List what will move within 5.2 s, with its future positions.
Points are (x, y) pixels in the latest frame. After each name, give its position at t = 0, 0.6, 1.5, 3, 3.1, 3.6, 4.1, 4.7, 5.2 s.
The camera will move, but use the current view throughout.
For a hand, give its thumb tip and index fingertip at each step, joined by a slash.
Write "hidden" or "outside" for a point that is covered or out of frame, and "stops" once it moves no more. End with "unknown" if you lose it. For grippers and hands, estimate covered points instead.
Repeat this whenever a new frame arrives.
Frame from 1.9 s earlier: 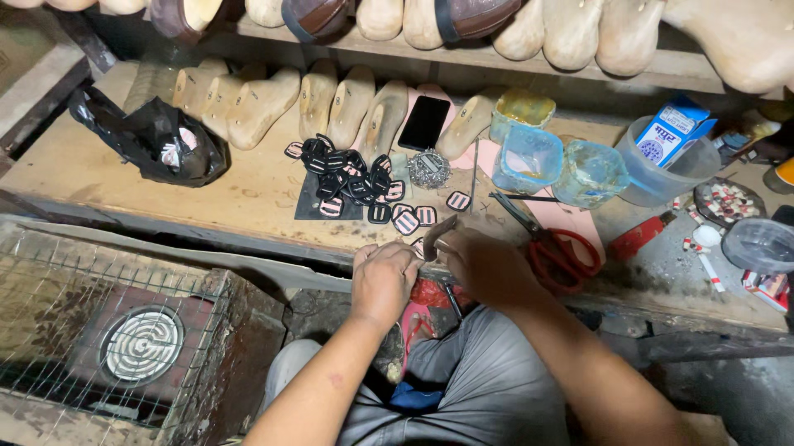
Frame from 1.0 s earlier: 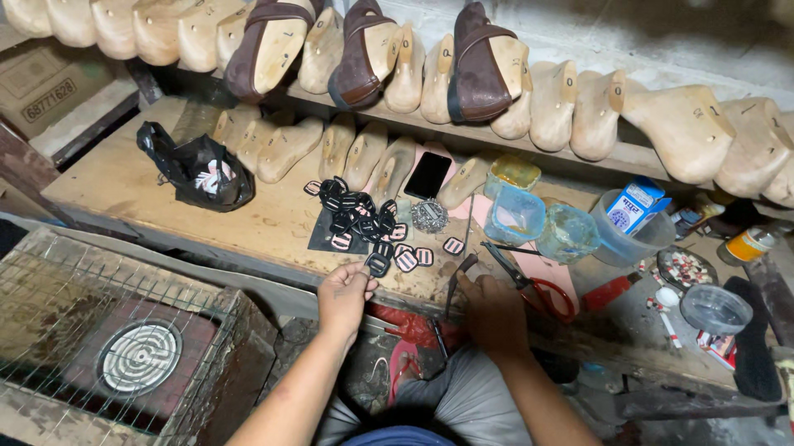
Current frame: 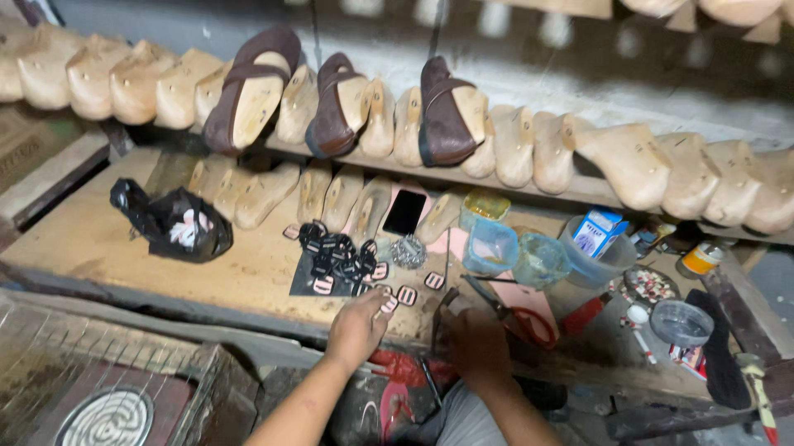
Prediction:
cobbler's hammer with wooden handle: (445, 315) (449, 334) (462, 346) stops
red-handled scissors: (509, 315) (509, 315) (509, 330) (414, 432) (417, 432) (416, 432) (405, 436) (403, 440) (408, 445)
black and pink square buckle: (383, 292) (382, 307) (374, 311) (362, 358) (365, 359) (367, 357) (365, 357) (365, 360) (360, 365)
left hand: (387, 314)/(389, 298) (384, 341)/(387, 321) (374, 316)/(372, 298) (350, 362)/(355, 348) (349, 365)/(356, 351) (354, 364)/(359, 353) (352, 364)/(355, 356) stops
right hand: (452, 335)/(444, 312) (445, 355)/(450, 332) (512, 340)/(519, 323) (426, 445)/outside (428, 438)/outside (420, 445)/outside outside outside outside

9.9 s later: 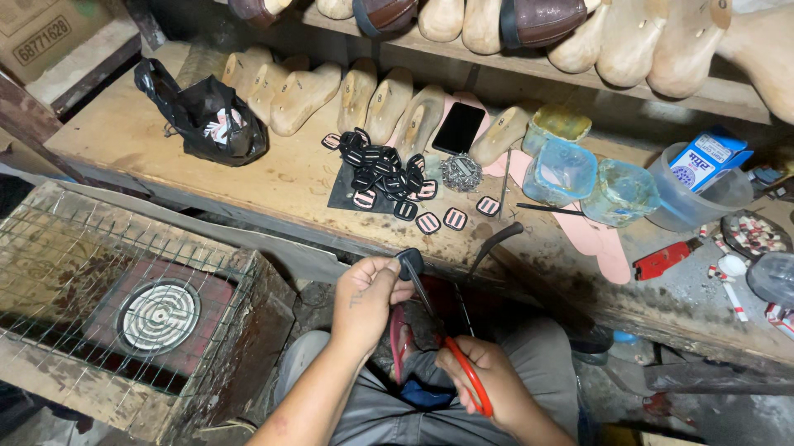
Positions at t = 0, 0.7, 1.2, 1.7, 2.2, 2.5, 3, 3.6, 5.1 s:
right hand: (442, 353)/(445, 371) (452, 352)/(441, 369) (447, 358)/(447, 365) (447, 369)/(450, 370) (438, 368)/(460, 358) (433, 364)/(457, 348) (438, 362)/(461, 357) (440, 362)/(459, 343) (438, 361)/(467, 368)

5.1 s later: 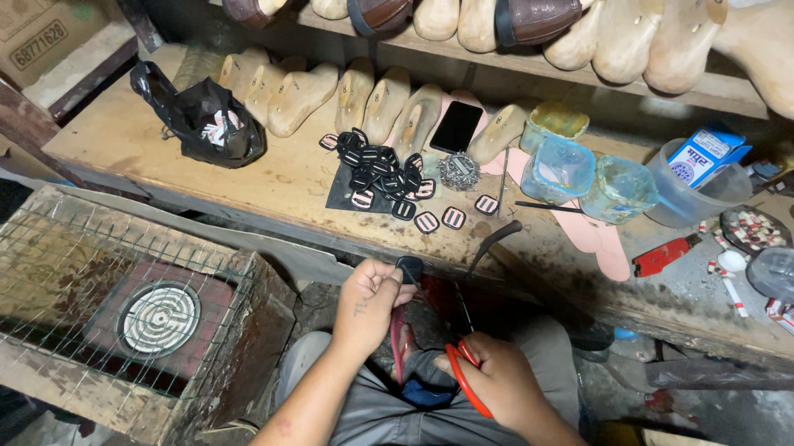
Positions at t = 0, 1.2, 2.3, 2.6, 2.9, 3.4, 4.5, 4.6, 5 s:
cobbler's hammer with wooden handle: (511, 261) (511, 261) (511, 261) (511, 261) (511, 261) (511, 261) (509, 260) (509, 260) (482, 252)
red-handled scissors: (453, 346) (575, 250) stops
black and pink square buckle: (409, 269) (433, 291) (436, 298) (448, 287) (435, 285) (440, 289) (432, 250) (437, 249) (439, 249)
left hand: (398, 273)/(399, 277) (432, 299)/(437, 289) (440, 305)/(439, 284) (439, 304)/(448, 289) (423, 288)/(431, 289) (432, 299)/(439, 294) (420, 260)/(426, 252) (426, 257)/(434, 249) (435, 261)/(430, 243)
right hand: (439, 362)/(467, 368) (450, 295)/(447, 283) (452, 311)/(451, 301) (457, 298)/(440, 298) (461, 291)/(457, 279) (448, 295)/(453, 291) (506, 286)/(526, 258) (517, 285)/(525, 260) (485, 286)/(495, 249)

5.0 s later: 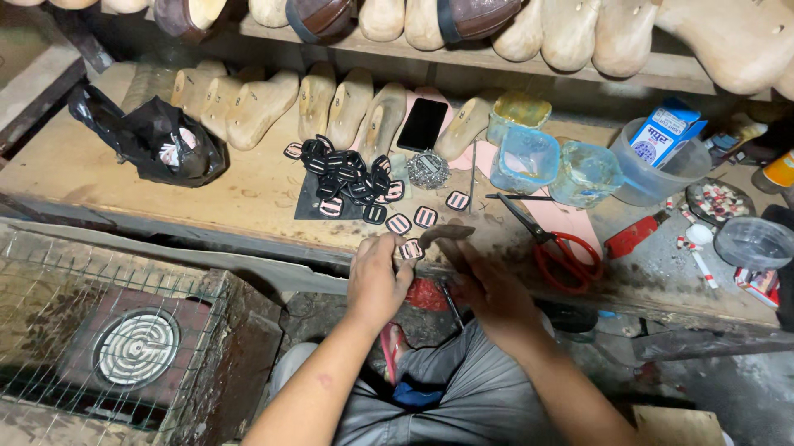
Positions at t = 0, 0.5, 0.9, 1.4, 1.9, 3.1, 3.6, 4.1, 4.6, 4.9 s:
cobbler's hammer with wooden handle: (453, 250) (440, 248) (433, 250) (463, 265) (451, 330) (434, 349) (458, 337) (455, 338) (445, 340) (439, 343)
black and pink square buckle: (411, 250) (410, 249) (408, 249) (410, 244) (404, 270) (407, 291) (407, 293) (404, 305) (404, 297) (409, 295)
left hand: (409, 263)/(401, 246) (407, 262)/(393, 237) (406, 262)/(391, 229) (404, 247)/(401, 240) (402, 272)/(404, 257) (397, 291)/(413, 282) (397, 294)/(410, 278) (405, 309)/(417, 294) (398, 307)/(417, 286) (399, 302)/(415, 284)
right hand: (459, 284)/(466, 245) (448, 275)/(452, 246) (442, 277)/(437, 245) (466, 293)/(480, 263) (432, 324)/(436, 311) (423, 346)/(430, 340) (434, 341)/(454, 339) (437, 340)/(434, 325) (431, 337)/(432, 322) (423, 336)/(430, 332)

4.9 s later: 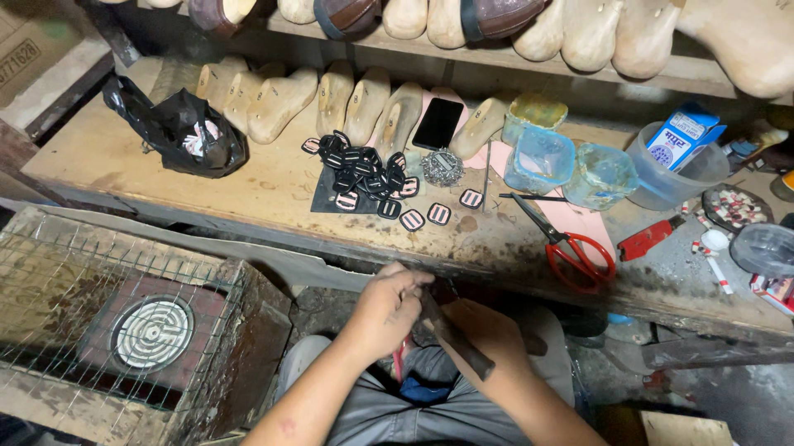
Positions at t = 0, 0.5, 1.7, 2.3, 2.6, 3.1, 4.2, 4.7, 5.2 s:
cobbler's hammer with wooden handle: (453, 334) (504, 243) (453, 233) (449, 225) (453, 229) (451, 223) (466, 233) (460, 240) (468, 231)
black and pink square buckle: (423, 289) (433, 241) (432, 240) (431, 242) (432, 242) (434, 243) hidden hidden hidden
left hand: (413, 295)/(429, 278) (421, 250)/(426, 241) (428, 257)/(430, 253) (426, 257)/(430, 251) (429, 257)/(430, 254) (434, 259)/(427, 259) (369, 195)/(376, 204) (400, 205)/(399, 201) (424, 225)/(414, 203)
right hand: (435, 329)/(443, 325) (491, 266)/(505, 263) (454, 250)/(453, 240) (449, 238)/(452, 231) (447, 242)/(450, 234) (452, 236)/(452, 217) (462, 272)/(464, 227) (462, 252)/(462, 223) (474, 259)/(467, 228)

